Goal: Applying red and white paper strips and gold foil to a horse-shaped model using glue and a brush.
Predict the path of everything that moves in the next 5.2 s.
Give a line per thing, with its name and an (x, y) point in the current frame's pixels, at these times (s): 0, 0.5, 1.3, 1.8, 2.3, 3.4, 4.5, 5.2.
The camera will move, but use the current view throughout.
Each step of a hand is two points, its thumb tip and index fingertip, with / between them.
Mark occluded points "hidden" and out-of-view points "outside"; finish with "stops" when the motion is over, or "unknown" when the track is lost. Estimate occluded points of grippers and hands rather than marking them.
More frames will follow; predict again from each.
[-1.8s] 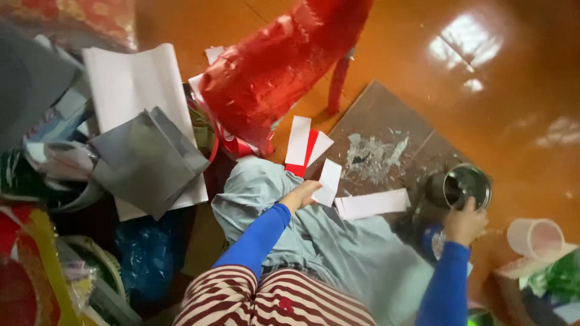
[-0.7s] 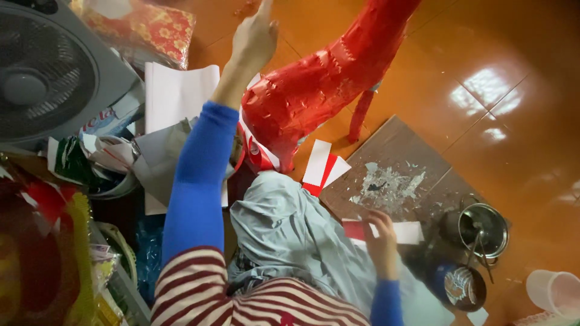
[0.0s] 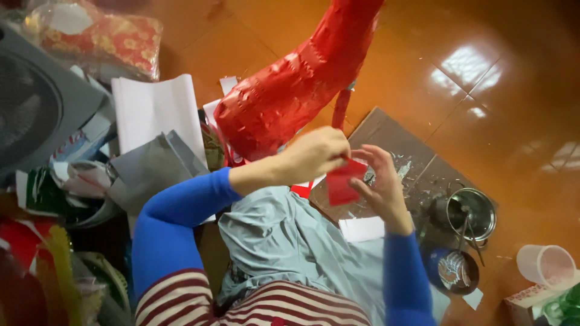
red paper horse model: (290, 91) (290, 91) (325, 63) (315, 71) (294, 95) stops
red and white paper strip: (345, 182) outside outside outside hidden hidden hidden hidden
red and white paper strip: (305, 163) (305, 163) (305, 163) (305, 163) (305, 163) (305, 163) (298, 142) (303, 143)
thin glue brush: (463, 232) (463, 232) (463, 232) (463, 232) (463, 232) (463, 232) (446, 201) (433, 205)
left hand: (343, 164)/(344, 158) outside outside outside outside (301, 191)/(302, 189) (291, 166)/(285, 162) (289, 158)/(291, 153)
right hand: (349, 174)/(365, 149) (412, 24)/(413, 14) outside outside (442, 5)/outside (339, 227)/(342, 225) (428, 225)/(443, 222) (428, 233)/(429, 230)

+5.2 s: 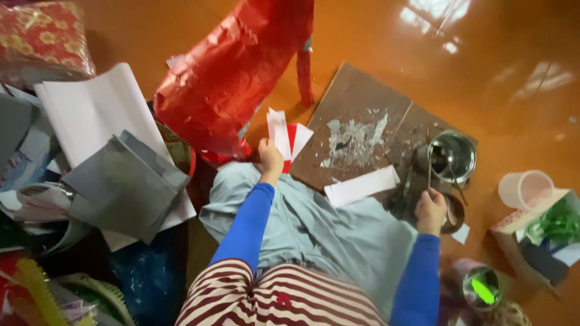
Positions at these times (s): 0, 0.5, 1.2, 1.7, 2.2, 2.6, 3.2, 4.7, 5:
red and white paper strip: (280, 134) (328, 158) (331, 154) (333, 159) (336, 166) (337, 168) (334, 182) outside outside
thin glue brush: (430, 168) (359, 183) (332, 187) (342, 187) (344, 175) (384, 173) (449, 169) stops
left hand: (272, 143)/(273, 137) (318, 176)/(318, 170) (314, 179)/(319, 181) (310, 180)/(315, 182) (308, 183)/(313, 184) (314, 181)/(318, 181) (318, 173)/(329, 174) outside outside
right hand: (427, 189)/(427, 186) (360, 209)/(360, 199) (336, 224)/(337, 212) (345, 221)/(345, 210) (345, 203)/(344, 187) (362, 195)/(362, 178) (357, 193)/(353, 178) (378, 5)/outside outside

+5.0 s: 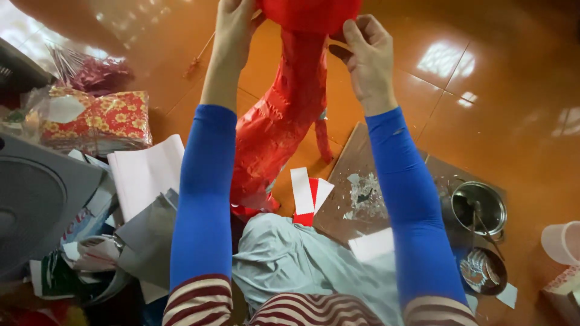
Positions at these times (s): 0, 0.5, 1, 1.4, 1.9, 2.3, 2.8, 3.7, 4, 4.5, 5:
red paper horse model: (281, 118) (284, 107) (286, 109) (285, 108) (281, 116) (281, 116) (255, 144) (319, 106) (301, 119) (309, 137) (287, 136)
left hand: outside outside outside outside/(278, 19) (278, 40)/(287, 57) (323, 150)/(320, 142) (317, 120)/(308, 119) (329, 154)/(330, 145) (284, 136)/(279, 126) (271, 154)/(270, 144) (276, 155)/(274, 145)
right hand: (349, 22)/(345, 24) (342, 24)/(340, 26) (335, 26)/(335, 26) (346, 12)/outside (368, 56)/(378, 44) (435, 234)/(429, 230) (452, 280)/(444, 271) (369, 132)/(359, 129) (321, 140)/(326, 133) (334, 147)/(328, 142) (313, 153)/(324, 129)

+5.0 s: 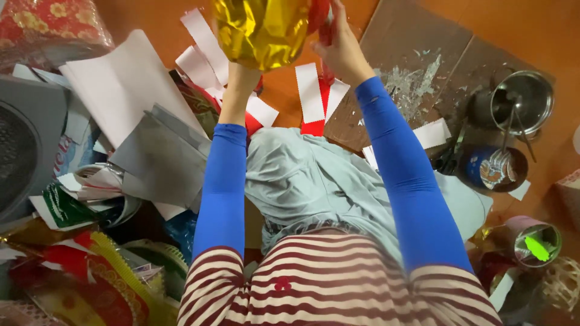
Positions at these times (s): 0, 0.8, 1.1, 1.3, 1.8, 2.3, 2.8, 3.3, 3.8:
red paper horse model: (272, 27) (301, 6) stops
red and white paper strip: (430, 135) (418, 137) (425, 143) (427, 127) (385, 123) (357, 120) (351, 118) (357, 121) (358, 117)
thin glue brush: (507, 129) (529, 119) (537, 116) (557, 109) (516, 116) (374, 121) (356, 151) (373, 170) (370, 103)
left hand: (265, 48)/(261, 34) (369, 148)/(363, 135) (370, 151)/(364, 142) (369, 145)/(367, 139) (347, 142)/(353, 136) (344, 137)/(349, 134) (343, 143)/(349, 142) (342, 140)/(349, 140) (340, 134)/(347, 134)
right hand: (316, 42)/outside (411, 146)/(413, 138) (496, 131)/(519, 122) (520, 132)/(526, 121) (507, 143)/(501, 137) (392, 146)/(387, 133) (371, 181)/(369, 168) (380, 200)/(380, 197) (367, 138)/(371, 116)

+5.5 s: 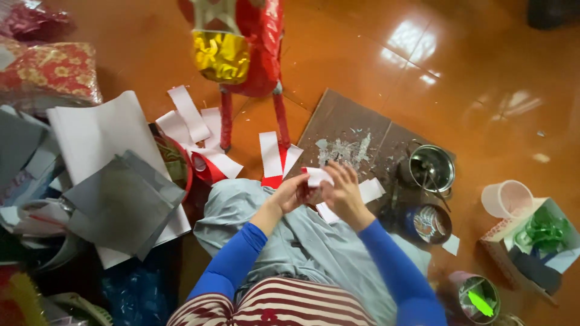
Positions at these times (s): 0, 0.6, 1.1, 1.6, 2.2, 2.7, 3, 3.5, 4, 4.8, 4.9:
red paper horse model: (249, 50) (249, 50) (249, 50) (249, 50) (270, 42) (271, 37) (284, 33) (251, 108) stops
red and white paper strip: (317, 177) (276, 96) hidden hidden hidden hidden hidden hidden hidden hidden hidden
red and white paper strip: (270, 154) (270, 154) (270, 154) (270, 154) (270, 154) (270, 154) (270, 154) (270, 154) (270, 154) (282, 161) (285, 164)
thin glue brush: (426, 181) (426, 181) (426, 181) (426, 181) (426, 181) (426, 181) (426, 181) (426, 181) (434, 180) (444, 180) (447, 184)
left hand: (306, 172)/(315, 177) (196, 115)/(191, 106) unknown
right hand: (325, 188)/(320, 179) (386, 63)/(385, 62) unknown

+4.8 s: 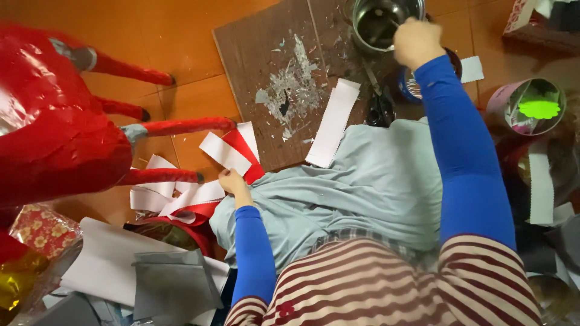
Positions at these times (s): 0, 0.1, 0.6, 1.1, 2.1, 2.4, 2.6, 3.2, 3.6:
red and white paper strip: (225, 153) (229, 153) (259, 149) (258, 151) (265, 151) (264, 151) (265, 150) (258, 152) (227, 150)
thin glue brush: (391, 23) (400, 22) (335, 81) (247, 150) (269, 154) (262, 143) (271, 148) (337, 50) (330, 57)
left hand: (231, 163)/(227, 166) (232, 163)/(229, 168) (273, 155)/(265, 144) (279, 150)/(282, 144) (281, 155)/(286, 151) (278, 156)/(285, 152) (278, 156)/(285, 151) (271, 151)/(279, 145) (244, 138)/(254, 125)
right hand: (405, 43)/(405, 38) (404, 46)/(405, 43) (369, 105)/(365, 99) (297, 152)/(285, 143) (312, 165)/(297, 150) (297, 158)/(287, 143) (311, 159)/(298, 144) (356, 80)/(354, 67) (280, 130)/(266, 111)

